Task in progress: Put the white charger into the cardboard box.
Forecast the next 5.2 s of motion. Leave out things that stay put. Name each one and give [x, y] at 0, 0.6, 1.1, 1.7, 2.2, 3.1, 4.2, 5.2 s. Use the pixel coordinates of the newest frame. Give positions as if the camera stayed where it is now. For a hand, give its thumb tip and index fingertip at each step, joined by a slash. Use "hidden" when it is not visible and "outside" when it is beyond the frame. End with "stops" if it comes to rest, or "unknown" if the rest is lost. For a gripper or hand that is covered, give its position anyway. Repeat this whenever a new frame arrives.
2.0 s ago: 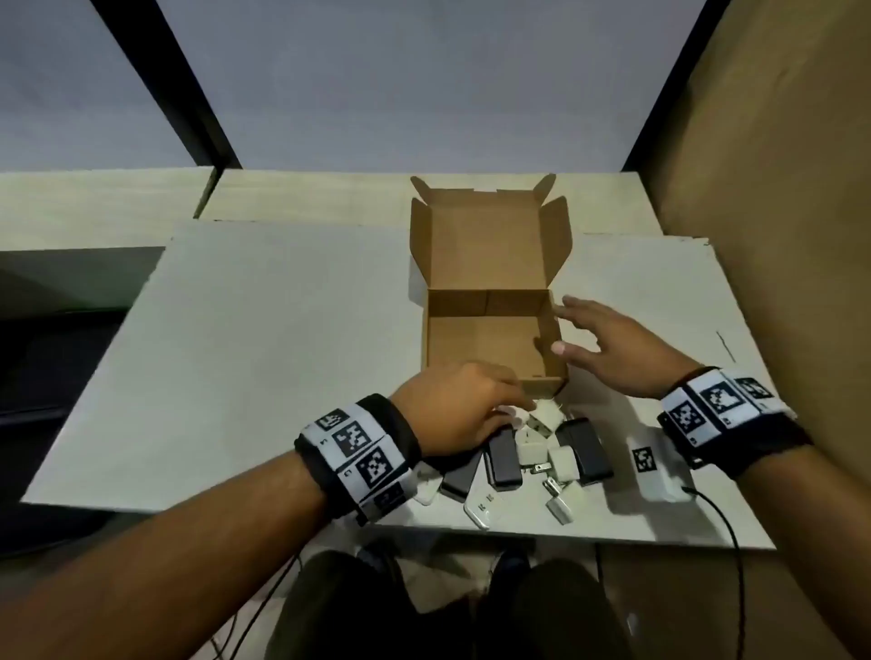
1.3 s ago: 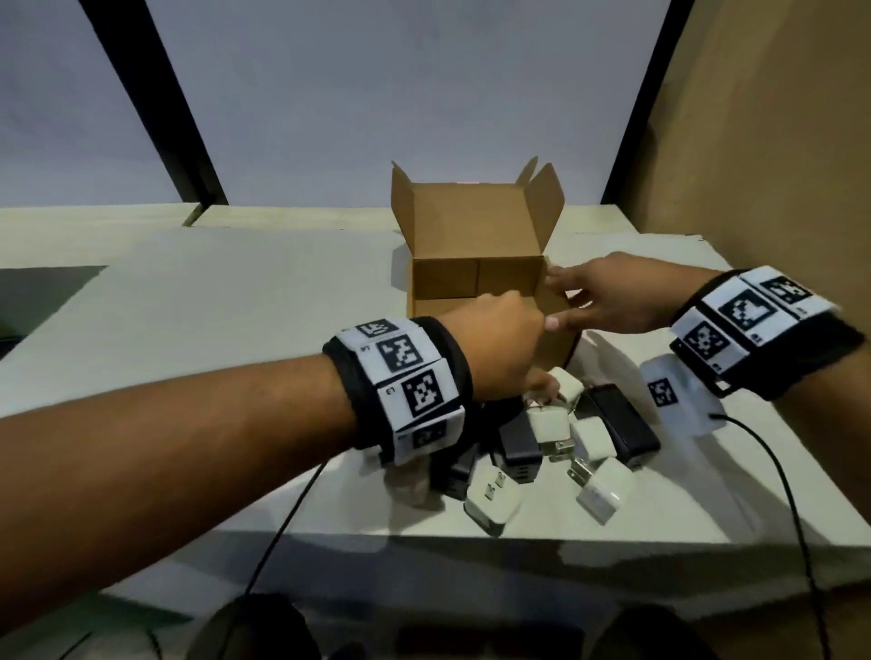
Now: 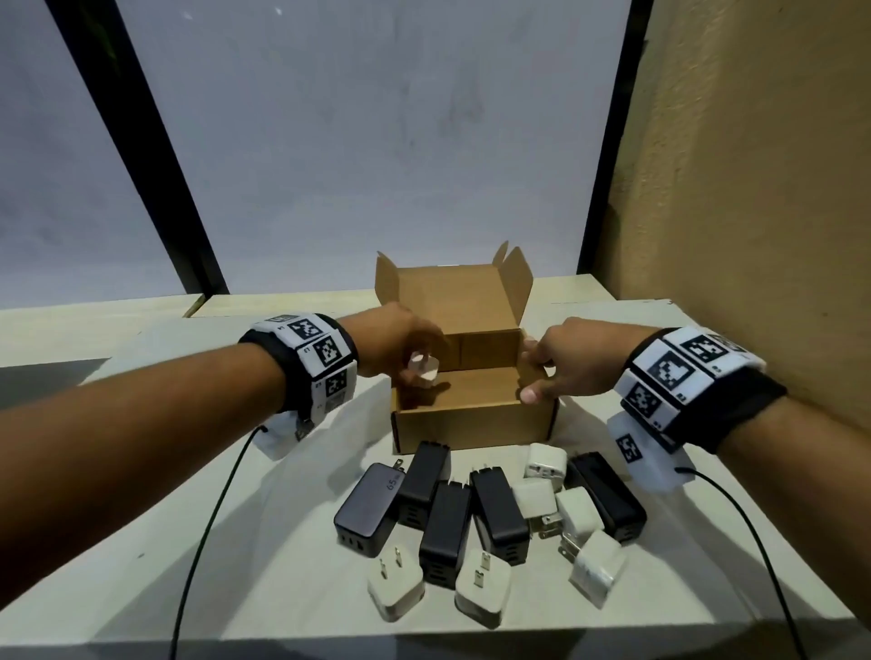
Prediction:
white charger: [395, 582] [395, 582] [395, 582] [395, 582] [395, 568] [454, 371] stops
left hand: [422, 382]/[441, 346] [432, 382]/[420, 368] [421, 369]/[417, 358] [438, 508]/[442, 470] [430, 605]/[438, 512] [466, 391]/[468, 370] [458, 376]/[459, 359] [517, 608]/[480, 531]
right hand: [517, 394]/[531, 363] [522, 397]/[518, 327] [519, 394]/[522, 328] [527, 396]/[533, 326] [519, 394]/[536, 327] [522, 409]/[522, 341] [523, 406]/[525, 337] [515, 412]/[532, 332]

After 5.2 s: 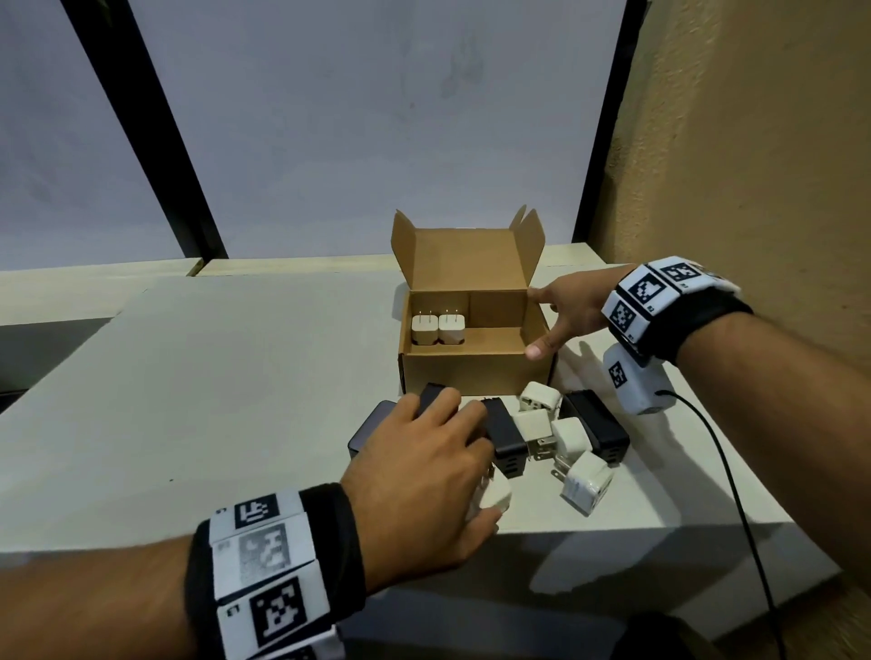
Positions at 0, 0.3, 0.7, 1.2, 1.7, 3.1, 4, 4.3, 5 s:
white charger: [494, 494] [492, 489] [487, 491] [479, 421] [468, 283] [487, 330] [480, 325] stops
white charger: [587, 482] [587, 482] [587, 482] [587, 482] [587, 482] [587, 482] [587, 482] [559, 409] [504, 259]
left hand: [516, 508]/[482, 453] [522, 510]/[482, 451] [500, 529]/[479, 469] [513, 455]/[515, 384] [475, 302]/[475, 275] [490, 324]/[483, 305] [610, 502]/[643, 447] [577, 505]/[607, 477] [527, 278]/[530, 238]
right hand: [514, 355]/[530, 287] [518, 354]/[530, 288] [519, 350]/[530, 286] [519, 354]/[533, 293] [521, 354]/[531, 294] [516, 358]/[523, 315] [522, 353]/[538, 305] [521, 353]/[540, 302] [519, 356]/[524, 304]

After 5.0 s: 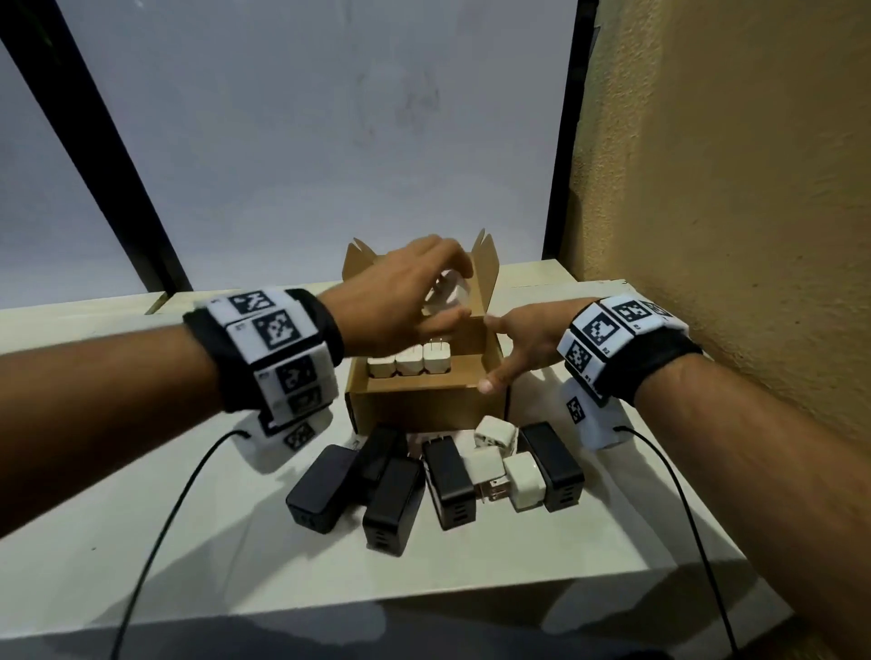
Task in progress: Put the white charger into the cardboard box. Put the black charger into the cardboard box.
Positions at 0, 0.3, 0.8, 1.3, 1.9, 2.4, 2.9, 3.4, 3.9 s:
white charger: [446, 293] [467, 314] [466, 351] [471, 357] [474, 356] [467, 356] stops
black charger: [448, 480] [448, 480] [448, 480] [448, 480] [448, 480] [448, 480] [448, 480] [448, 480] [468, 487]
left hand: [468, 313]/[472, 270] [463, 341]/[491, 306] [455, 362]/[454, 343] [470, 363]/[473, 342] [473, 350]/[464, 333] [474, 336]/[462, 320] [470, 316]/[458, 304] [386, 525]/[427, 421] [487, 507]/[489, 450]
right hand: [472, 392]/[481, 333] [471, 389]/[479, 333] [474, 390]/[486, 337] [476, 386]/[480, 335] [475, 386]/[479, 337] [473, 387]/[480, 333] [475, 388]/[480, 335] [467, 391]/[487, 330] [473, 388]/[491, 318]

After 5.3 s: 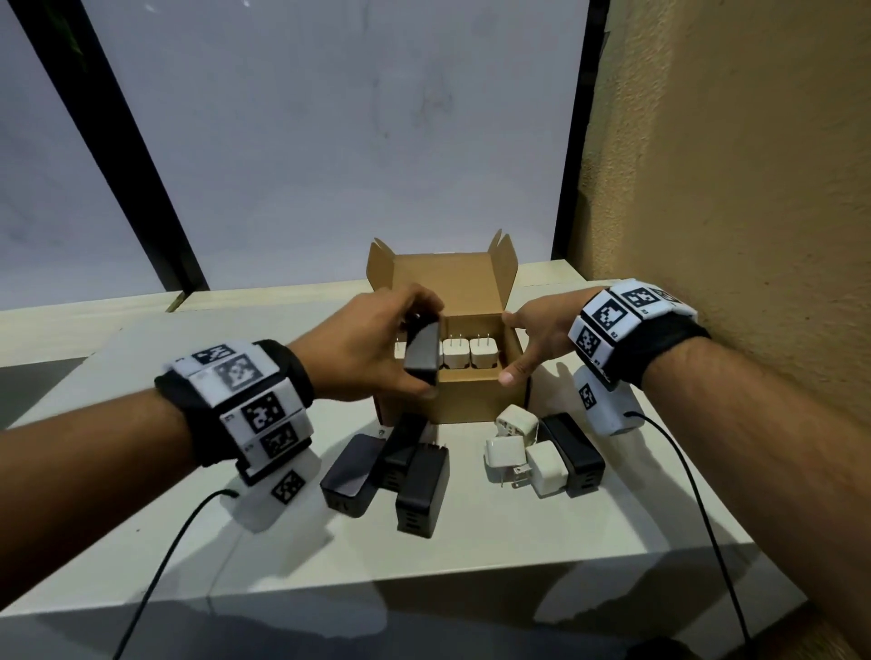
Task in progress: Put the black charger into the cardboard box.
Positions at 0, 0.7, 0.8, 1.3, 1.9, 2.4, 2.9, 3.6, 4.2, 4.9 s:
black charger: [422, 346] [401, 361] [400, 363] [398, 365] [394, 373] stops
black charger: [422, 489] [422, 489] [422, 489] [422, 489] [429, 481] [440, 326] [423, 359] [420, 367] hidden hidden
black charger: [400, 450] [400, 450] [400, 450] [400, 450] [400, 450] [400, 450] [400, 450] [400, 450] [400, 450] [456, 348]
left hand: [438, 395]/[441, 312] [404, 383]/[416, 372] [408, 381]/[416, 371] [413, 372]/[422, 366] [447, 528]/[465, 441] [456, 361]/[457, 284] [417, 375]/[436, 360] [420, 380]/[433, 342] [423, 461]/[452, 389] [468, 380]/[470, 315]

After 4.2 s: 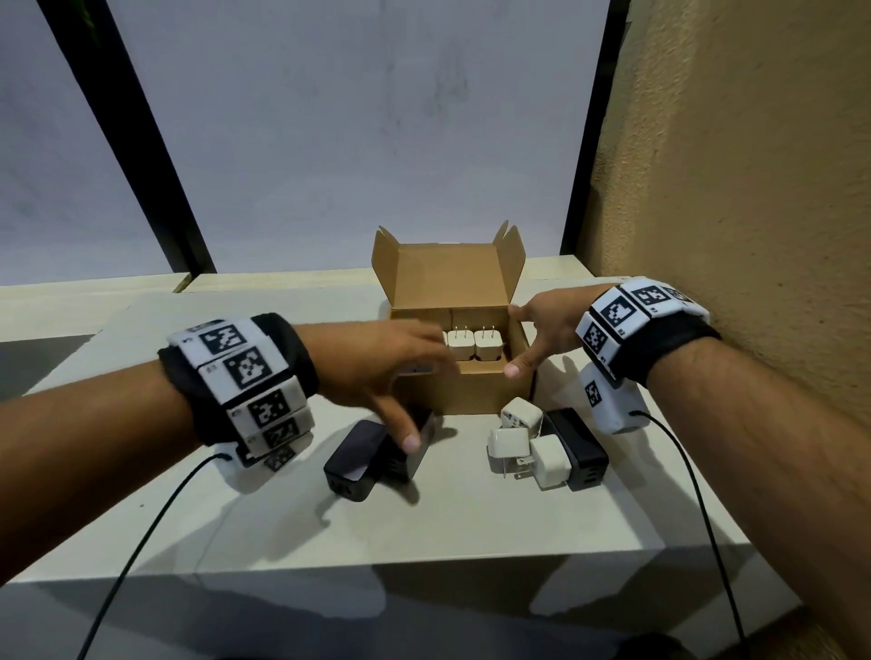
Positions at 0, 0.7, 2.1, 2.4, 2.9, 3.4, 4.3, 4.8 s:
black charger: [407, 446] [463, 338] [453, 352] [452, 356] stops
glossy gray-black charger: [357, 460] [357, 460] [357, 460] [357, 460] [362, 458] [419, 418] [485, 333] [483, 348]
left hand: [427, 449]/[459, 379] [476, 371]/[480, 305] [454, 367]/[460, 339] [455, 365]/[460, 347] [356, 505]/[405, 424] [418, 460]/[443, 385] [503, 363]/[498, 319] [491, 370]/[500, 350]
right hand: [499, 373]/[516, 318] [497, 373]/[512, 320] [498, 373]/[515, 315] [497, 372]/[513, 310] [494, 371]/[513, 309] [495, 374]/[513, 311] [493, 378]/[513, 337] [494, 377]/[513, 336]

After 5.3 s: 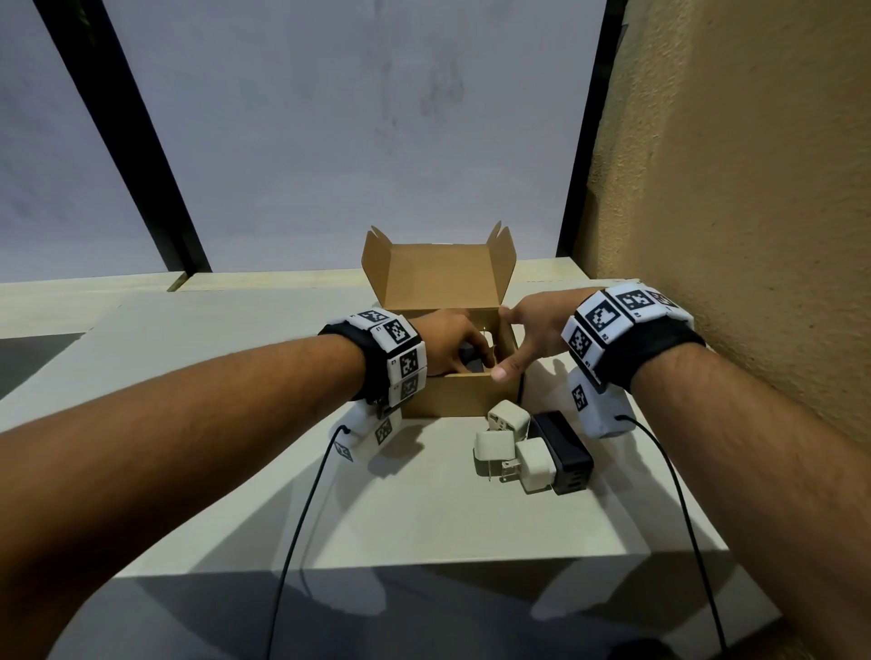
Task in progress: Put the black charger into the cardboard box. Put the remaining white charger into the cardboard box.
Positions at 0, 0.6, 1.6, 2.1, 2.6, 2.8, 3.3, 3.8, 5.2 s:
black charger: [561, 450] [561, 450] [575, 452] [557, 428] [487, 303] [494, 322] [493, 338] [501, 344] [494, 358]
white charger: [494, 448] [494, 448] [494, 448] [494, 448] [494, 448] [494, 448] [494, 448] [494, 448] [464, 447]
left hand: [478, 374]/[491, 361] [480, 372]/[491, 366] [587, 480]/[544, 433] [569, 481]/[572, 390] [500, 344]/[487, 271] [507, 352]/[492, 290] [507, 369]/[496, 333] [500, 363]/[507, 347] [460, 470]/[493, 432]
right hand: [484, 378]/[505, 329] [484, 376]/[505, 326] [492, 373]/[509, 323] [513, 355]/[512, 318] [487, 380]/[500, 339] stops

